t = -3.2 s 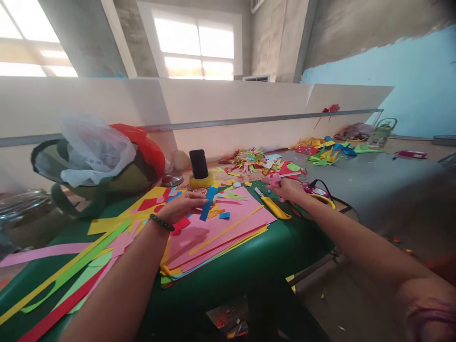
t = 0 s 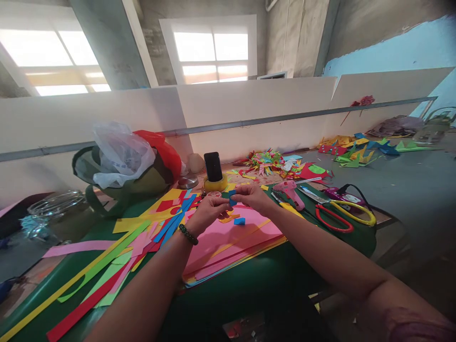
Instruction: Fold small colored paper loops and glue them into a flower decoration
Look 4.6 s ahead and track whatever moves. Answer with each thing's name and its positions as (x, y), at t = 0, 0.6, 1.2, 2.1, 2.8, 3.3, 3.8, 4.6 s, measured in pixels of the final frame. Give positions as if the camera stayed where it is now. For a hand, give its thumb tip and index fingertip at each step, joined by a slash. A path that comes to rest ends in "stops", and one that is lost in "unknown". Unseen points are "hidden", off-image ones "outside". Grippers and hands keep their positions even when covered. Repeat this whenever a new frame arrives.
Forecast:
blue paper strip: (232, 198) (231, 195) (230, 201) (230, 199) (229, 200) (228, 200) (232, 203) (240, 214)
scissors with red and yellow handles: (327, 203) (327, 203) (327, 203) (327, 203) (327, 203) (328, 202) (370, 235) (288, 249)
left hand: (233, 206)/(233, 211) (239, 203)/(233, 204) (236, 208)/(234, 209) (232, 201)/(226, 201) (232, 203)/(226, 200) (229, 200)/(224, 198) (235, 203)/(229, 203) (242, 214)/(242, 214)
right hand: (230, 198)/(234, 199) (228, 198)/(234, 200) (231, 198)/(233, 199) (234, 193)/(236, 196) (244, 207)/(244, 203) (329, 212)/(330, 196) (373, 260)/(353, 226) (287, 275)/(275, 241)

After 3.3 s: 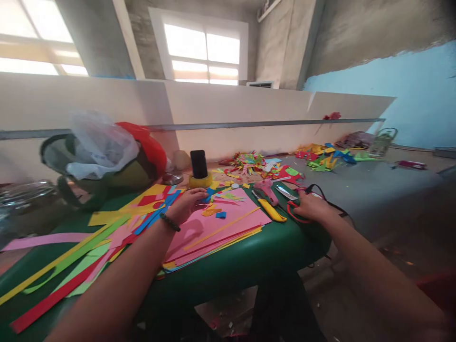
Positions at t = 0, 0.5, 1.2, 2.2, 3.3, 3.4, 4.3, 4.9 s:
blue paper strip: (209, 195) (213, 197) (219, 206) (213, 202) (215, 198) (216, 198) (225, 205) (226, 207)
scissors with red and yellow handles: (296, 199) (321, 223) (258, 236) hidden (303, 206) (301, 208) (296, 207) (296, 207)
left hand: (211, 195)/(207, 193) (216, 198)/(211, 197) (221, 206)/(221, 208) (218, 198)/(214, 199) (214, 196)/(210, 195) (215, 198)/(210, 196) (191, 200)/(181, 201) (179, 207)/(174, 204)
right hand: (296, 208)/(298, 194) (322, 243)/(311, 217) (256, 257)/(249, 230) unknown

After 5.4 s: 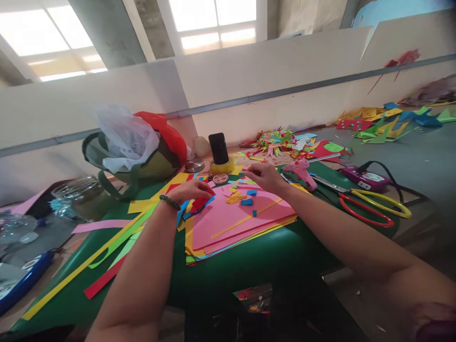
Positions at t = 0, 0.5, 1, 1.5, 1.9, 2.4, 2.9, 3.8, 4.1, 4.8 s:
short red paper strip: hidden hidden hidden hidden hidden hidden (202, 203) (203, 180) (229, 187) (233, 177)
right hand: (243, 172)/(248, 178) (245, 169)/(252, 177) (244, 173)/(254, 179) (243, 176)/(254, 182) (244, 177)/(255, 183) (243, 179)/(253, 184) (243, 179)/(254, 185) (239, 177)/(240, 178) (232, 186)/(226, 186) (233, 175)/(239, 179)

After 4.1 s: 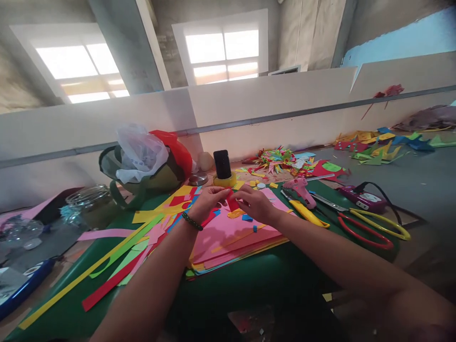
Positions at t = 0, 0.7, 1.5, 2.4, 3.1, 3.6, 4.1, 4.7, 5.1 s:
pink hot glue gun: (300, 188) (300, 188) (300, 188) (300, 188) (300, 188) (299, 186) (311, 174) (265, 212) (261, 214)
short red paper strip: (232, 201) (237, 192) (238, 193) (238, 193) (245, 199) (240, 211) (238, 226) stops
left hand: (234, 190)/(230, 196) (240, 191)/(238, 193) (242, 194)/(240, 196) (242, 191)/(235, 195) (253, 207)/(246, 197) (249, 224)/(244, 215) (236, 231)/(235, 229) (232, 228)/(238, 235) (232, 229)/(237, 236)
right hand: (235, 201)/(229, 199) (237, 189)/(242, 194) (238, 191)/(242, 186) (240, 188)/(245, 185) (249, 198)/(249, 189) (305, 194)/(318, 197) (309, 182)/(311, 185) (264, 229)/(277, 231) (260, 230)/(275, 231)

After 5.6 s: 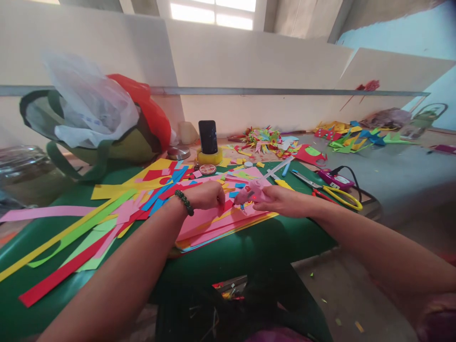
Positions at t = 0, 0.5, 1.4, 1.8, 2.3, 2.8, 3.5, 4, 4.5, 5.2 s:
pink hot glue gun: (251, 193) (246, 190) (280, 163) (291, 164) stops
short red paper strip: (226, 206) (226, 205) (207, 160) (223, 149) (230, 151) (229, 157) (229, 158) (232, 161) (234, 169) (244, 193)
left hand: (218, 207)/(223, 214) (218, 208)/(223, 214) (218, 168)/(217, 169) (214, 161)/(222, 163) (224, 160)/(221, 161) (227, 162)/(214, 164) (229, 161)/(212, 157) (232, 170)/(220, 161) (235, 174)/(225, 161) (193, 185)/(188, 181)
right hand: (248, 206)/(262, 209) (246, 204)/(257, 206) (275, 170)/(282, 174) (233, 157)/(235, 166) (224, 158)/(223, 162) (222, 165)/(223, 170) (227, 166)/(224, 165) (229, 166)/(230, 157) (228, 170)/(228, 159) (236, 186)/(237, 184)

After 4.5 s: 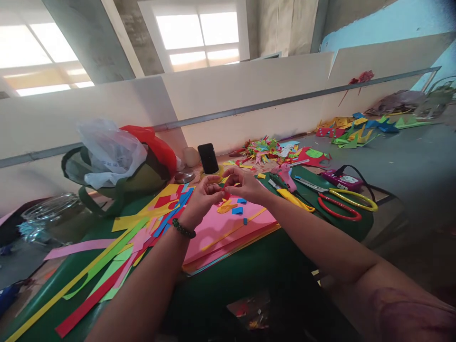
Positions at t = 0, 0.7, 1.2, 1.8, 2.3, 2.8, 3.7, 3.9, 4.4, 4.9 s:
short red paper strip: (224, 191) (244, 209) (230, 208) stops
short red paper strip: hidden hidden (192, 203) (189, 196) (210, 186) (230, 198) (215, 182) (218, 184) (223, 187) (223, 188)
left hand: (230, 193)/(222, 181) (198, 207)/(194, 204) (202, 211)/(197, 207) (193, 196)/(188, 199) (215, 183)/(213, 184) (233, 194)/(231, 197) (218, 184)/(215, 185) (222, 186)/(221, 188) (227, 190)/(227, 194) (227, 186)/(223, 189)
right hand: (225, 190)/(223, 179) (239, 202)/(240, 200) (235, 183)/(233, 183) (231, 170)/(235, 184) (231, 182)/(229, 182) (247, 153)/(245, 157) (219, 188)/(220, 192) (218, 184)/(224, 187) (221, 184)/(228, 183) (222, 184)/(227, 184)

